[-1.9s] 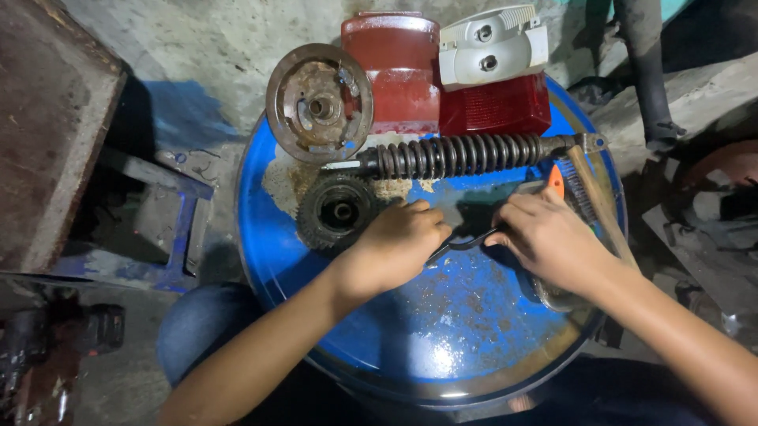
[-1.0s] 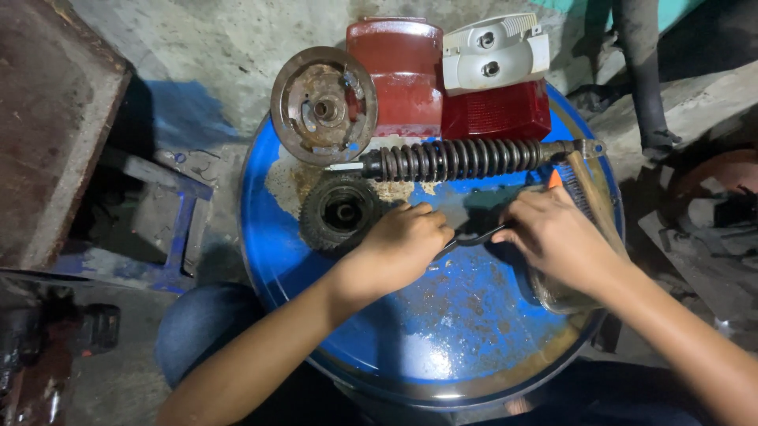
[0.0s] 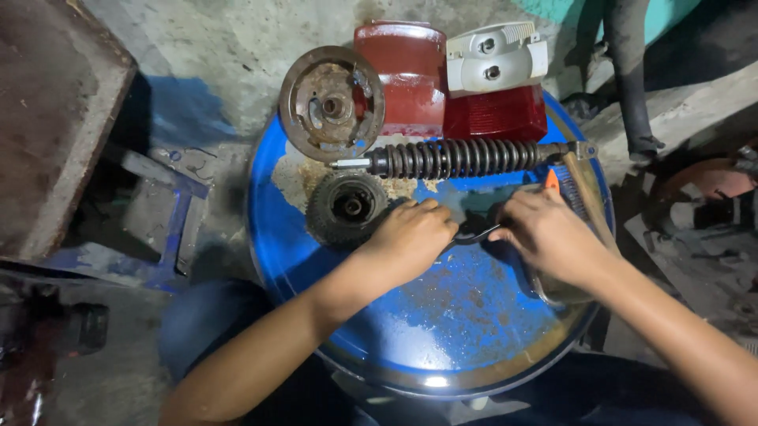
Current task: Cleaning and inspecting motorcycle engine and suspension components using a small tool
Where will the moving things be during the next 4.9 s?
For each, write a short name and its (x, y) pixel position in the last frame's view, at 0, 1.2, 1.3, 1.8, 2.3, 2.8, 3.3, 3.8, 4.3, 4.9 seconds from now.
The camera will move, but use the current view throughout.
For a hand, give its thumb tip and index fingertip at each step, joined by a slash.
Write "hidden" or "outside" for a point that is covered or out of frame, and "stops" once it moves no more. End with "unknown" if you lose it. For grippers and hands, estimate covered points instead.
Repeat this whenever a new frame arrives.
black curved metal lever tool: (474, 238) (495, 228) (494, 230) (469, 249) (475, 242) (474, 244) (473, 246) (473, 256) (466, 259) (477, 253)
right hand: (489, 241)/(507, 224) (531, 233)/(546, 226) (534, 238)/(543, 230) (492, 254)/(497, 243) (502, 243)/(511, 232) (503, 244)/(513, 237) (503, 254)/(513, 245) (501, 268)/(515, 261) (491, 272)/(507, 261) (507, 269)/(527, 260)

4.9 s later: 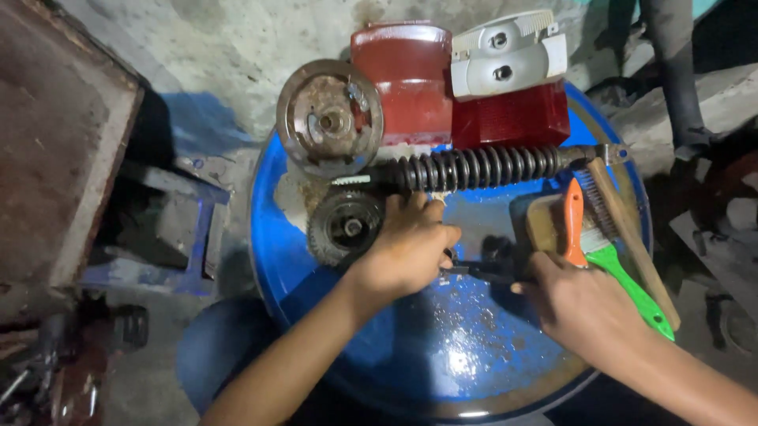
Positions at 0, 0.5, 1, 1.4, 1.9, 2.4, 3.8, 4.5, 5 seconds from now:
black curved metal lever tool: (488, 273) (482, 277) (486, 276) (483, 274) (475, 271) (484, 270) (512, 268) (488, 273) (478, 272)
left hand: (444, 261)/(442, 248) (442, 260)/(441, 250) (444, 259)/(442, 253) (441, 256)/(444, 255) (448, 262)/(456, 242) (445, 264)/(448, 249) (433, 251)/(439, 264) (430, 247)/(438, 262) (428, 256)/(444, 258)
right hand: (521, 293)/(543, 283) (503, 287)/(524, 281) (509, 291)/(532, 283) (505, 288)/(531, 281) (499, 281)/(513, 274) (509, 280)/(529, 274) (553, 289)/(578, 277) (516, 287)/(530, 277) (499, 283)/(519, 278)

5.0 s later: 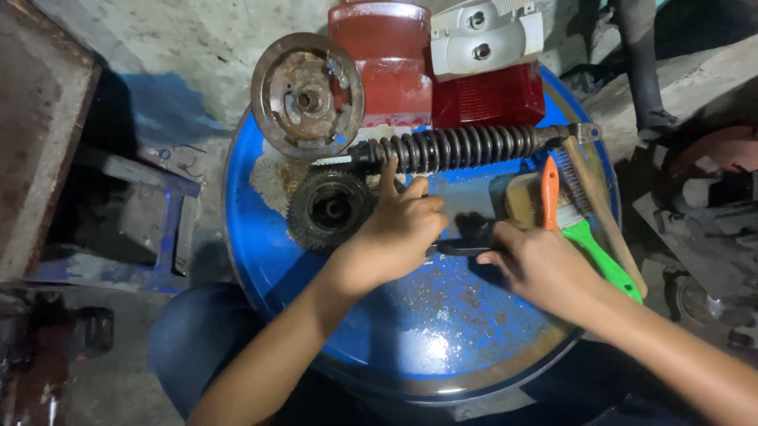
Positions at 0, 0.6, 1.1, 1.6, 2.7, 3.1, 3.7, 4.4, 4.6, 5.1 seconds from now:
black curved metal lever tool: (462, 250) (465, 251) (466, 252) (468, 250) (462, 250) (458, 250) (457, 251) (490, 248) (490, 247) (472, 257)
left hand: (412, 235)/(428, 236) (417, 234)/(428, 237) (419, 240)/(426, 238) (421, 234)/(427, 241) (422, 228)/(426, 240) (426, 233)/(427, 239) (436, 234)/(426, 237) (406, 228)/(412, 244) (411, 224)/(414, 244) (425, 234)/(425, 238)
right hand: (482, 259)/(501, 253) (489, 260)/(504, 254) (491, 262)/(504, 256) (498, 258)/(513, 252) (488, 258)/(501, 251) (485, 262)/(496, 256) (480, 260)/(492, 255) (539, 265)/(544, 268) (540, 265)/(553, 262) (543, 281)/(527, 262)

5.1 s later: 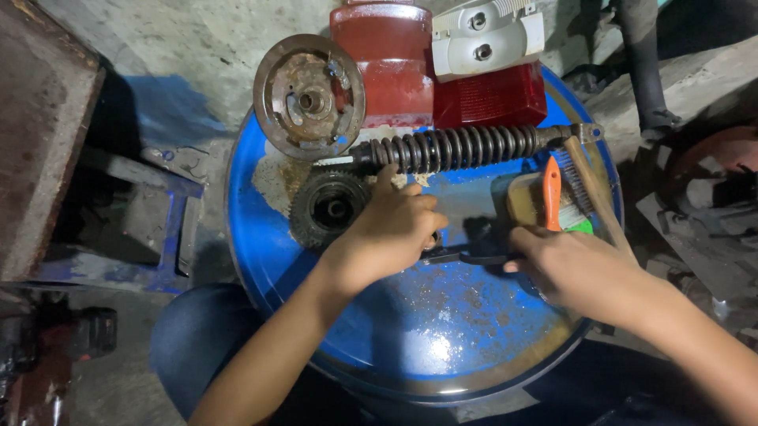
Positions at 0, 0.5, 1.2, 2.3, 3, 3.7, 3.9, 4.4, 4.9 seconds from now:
black curved metal lever tool: (474, 258) (464, 255) (462, 253) (468, 251) (469, 251) (469, 253) (479, 248) (502, 233) (490, 247)
right hand: (545, 282)/(529, 263) (482, 266)/(496, 256) (480, 261)/(498, 255) (498, 257)/(511, 249) (496, 257)/(513, 250) (492, 260)/(510, 254) (518, 254)/(525, 240) (554, 253)/(562, 237) (533, 266)/(543, 248)

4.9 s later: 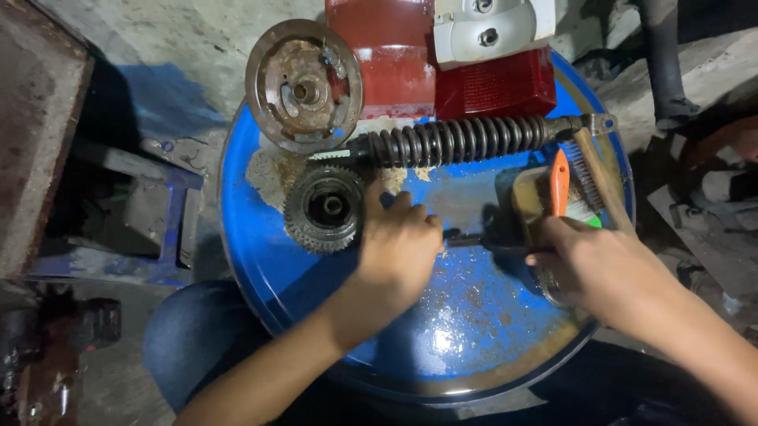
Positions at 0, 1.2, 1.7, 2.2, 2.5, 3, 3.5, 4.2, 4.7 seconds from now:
black curved metal lever tool: (491, 245) (468, 257) (467, 258) (469, 260) (467, 258) (466, 262) (463, 263) (469, 265) (483, 271)
left hand: (424, 232)/(423, 235) (405, 264)/(443, 224) (400, 251)/(440, 224) (409, 255)/(442, 224) (424, 243)/(444, 226) (406, 242)/(415, 249) (420, 242)/(418, 246) (422, 244)/(419, 245) (423, 239)/(426, 245)
right hand: (536, 265)/(547, 246) (498, 269)/(523, 265) (490, 274)/(502, 263) (496, 276)/(520, 274) (488, 270)/(510, 269) (488, 273)/(511, 273) (486, 275)/(510, 274) (486, 281)/(507, 276) (519, 296)/(528, 277)

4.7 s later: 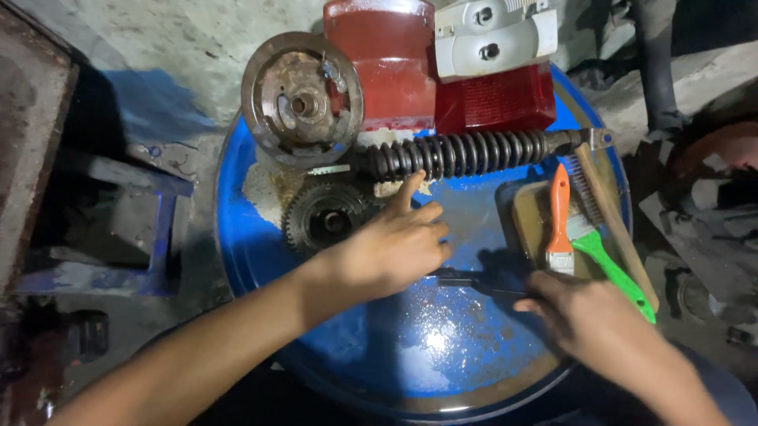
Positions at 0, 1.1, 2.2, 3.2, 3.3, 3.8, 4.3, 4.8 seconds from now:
black curved metal lever tool: (483, 285) (457, 280) (464, 276) stops
left hand: (423, 256)/(426, 261) (424, 255)/(426, 263) (400, 265)/(418, 268) (422, 261)/(419, 266) (423, 257)/(421, 265) (429, 260)/(425, 264) (421, 260)/(423, 263) (410, 252)/(421, 264)
right hand: (519, 311)/(528, 292) (500, 296)/(495, 286) (499, 289)/(492, 267) (504, 289)/(501, 273) (493, 289)/(490, 268) (494, 289)/(500, 279) (492, 289)/(490, 267) (521, 293)/(501, 268)

